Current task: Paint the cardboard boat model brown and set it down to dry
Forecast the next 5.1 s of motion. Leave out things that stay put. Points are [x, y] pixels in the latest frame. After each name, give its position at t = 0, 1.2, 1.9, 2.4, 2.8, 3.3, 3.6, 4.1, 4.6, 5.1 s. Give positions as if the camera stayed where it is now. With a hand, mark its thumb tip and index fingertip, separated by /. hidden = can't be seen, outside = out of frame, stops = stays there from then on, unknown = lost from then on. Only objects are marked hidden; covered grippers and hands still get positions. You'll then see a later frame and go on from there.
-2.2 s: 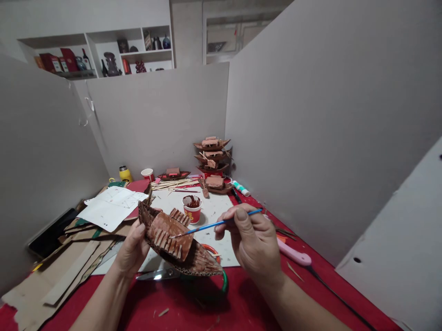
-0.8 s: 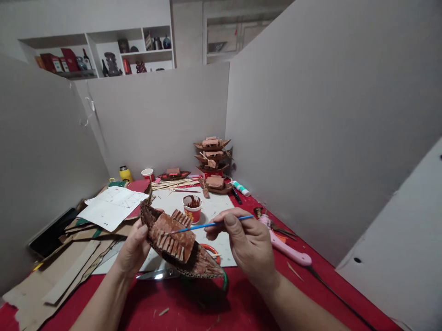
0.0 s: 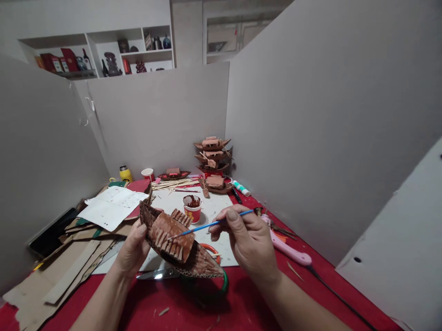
blue paintbrush: [211, 224] [217, 226] [223, 221] [222, 218] [221, 221] [221, 218] [217, 219] [210, 219] [204, 217] [202, 219]
right hand: [228, 210]/[218, 218] [233, 207]/[225, 218] [241, 203]/[233, 213] [238, 203]/[230, 213] [235, 204]/[228, 214] [235, 205]/[227, 213] [232, 202]/[224, 212] [228, 209]/[217, 215] [221, 212]/[209, 214] [221, 214]/[209, 217]

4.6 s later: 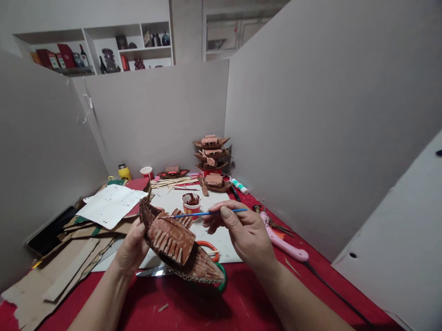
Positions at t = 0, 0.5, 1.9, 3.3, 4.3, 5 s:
brown cardboard boat model: [176, 247] [177, 248] [169, 238] [168, 229] [165, 225] [165, 229]
blue paintbrush: [204, 214] [202, 216] [215, 212] [216, 225] [221, 225] [220, 217]
left hand: [145, 224]/[159, 211] [145, 223]/[159, 211] [134, 215]/[144, 210] [136, 209]/[142, 203] [136, 206]/[139, 199] [133, 208]/[137, 204]
right hand: [220, 209]/[208, 212] [220, 211]/[208, 214] [232, 198]/[225, 207] [225, 215]/[216, 224] [232, 218]/[222, 224] [234, 207]/[225, 212]

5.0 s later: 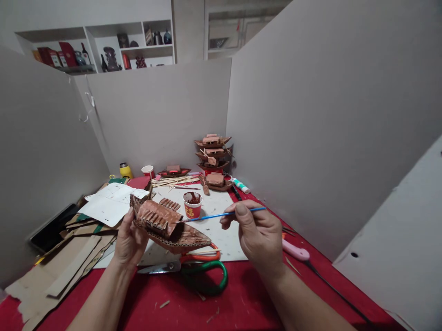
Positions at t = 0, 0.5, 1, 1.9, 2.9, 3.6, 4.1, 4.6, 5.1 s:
brown cardboard boat model: [166, 227] [168, 234] [167, 247] [171, 263] [176, 267] [176, 268] [177, 267] [170, 259] [172, 263]
blue paintbrush: [221, 215] [221, 215] [211, 223] [209, 225] [209, 221] stops
left hand: [134, 205]/[138, 202] [135, 210]/[145, 204] [138, 214]/[153, 208] [145, 224]/[165, 218] [154, 228]/[171, 222] [153, 228]/[170, 222] [152, 227]/[171, 221] [141, 220]/[161, 215] [146, 223]/[164, 217]
right hand: [235, 205]/[226, 211] [235, 206]/[226, 212] [228, 208]/[221, 215] [226, 211]/[216, 220] [224, 212]/[214, 219] [226, 209]/[216, 215] [228, 209]/[218, 216] [230, 209]/[221, 218] [228, 208]/[218, 216]

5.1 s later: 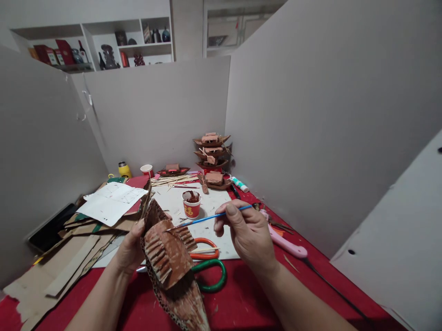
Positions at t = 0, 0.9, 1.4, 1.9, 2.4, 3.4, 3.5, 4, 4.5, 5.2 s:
brown cardboard boat model: [171, 262] [169, 256] [168, 258] [168, 260] [168, 258] [169, 257] [168, 257] [166, 252] stops
blue paintbrush: [210, 218] [211, 223] [213, 221] [213, 216] [211, 221] [219, 217] [224, 215] [229, 212] [222, 219] [219, 217]
left hand: [144, 223]/[163, 216] [139, 218]/[157, 212] [139, 220]/[160, 214] [141, 221]/[162, 214] [140, 221]/[160, 213] [137, 220]/[158, 213] [137, 220]/[158, 212] [133, 216]/[157, 212] [135, 218]/[153, 210] [135, 216]/[152, 209]
right hand: [227, 206]/[217, 214] [228, 205]/[220, 216] [229, 206]/[222, 215] [230, 202]/[222, 212] [229, 203]/[222, 214] [232, 204]/[225, 218] [237, 202]/[229, 215] [244, 200]/[236, 210] [235, 202]/[228, 214] [234, 203]/[224, 213]

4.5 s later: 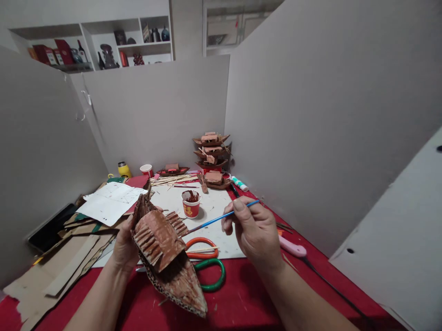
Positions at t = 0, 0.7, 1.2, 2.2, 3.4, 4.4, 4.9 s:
brown cardboard boat model: [164, 250] [163, 250] [160, 238] [154, 233] [164, 242] [163, 235] [164, 228]
left hand: [134, 217]/[152, 210] [134, 216]/[151, 209] [127, 210]/[145, 205] [118, 208]/[132, 203] [128, 214]/[143, 210] [126, 210]/[140, 205] [130, 205]/[136, 200]
right hand: [234, 202]/[226, 213] [232, 202]/[223, 212] [235, 209]/[224, 216] [231, 219]/[222, 220] [230, 220]/[219, 221] [235, 211]/[223, 220] [235, 211]/[224, 217]

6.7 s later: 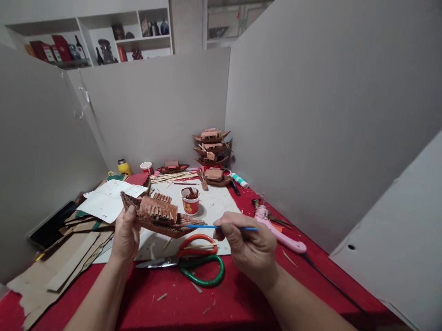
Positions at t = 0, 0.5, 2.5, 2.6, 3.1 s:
blue paintbrush: [217, 227] [221, 226] [207, 239] [213, 238] [217, 223]
left hand: [132, 205]/[139, 197] [132, 204]/[138, 199] [147, 209]/[147, 201] [143, 208]/[146, 200] [143, 209]/[146, 200]
right hand: [220, 225]/[215, 230] [221, 227]/[217, 231] [213, 245]/[205, 248] [223, 243]/[212, 242] [223, 224]/[217, 223]

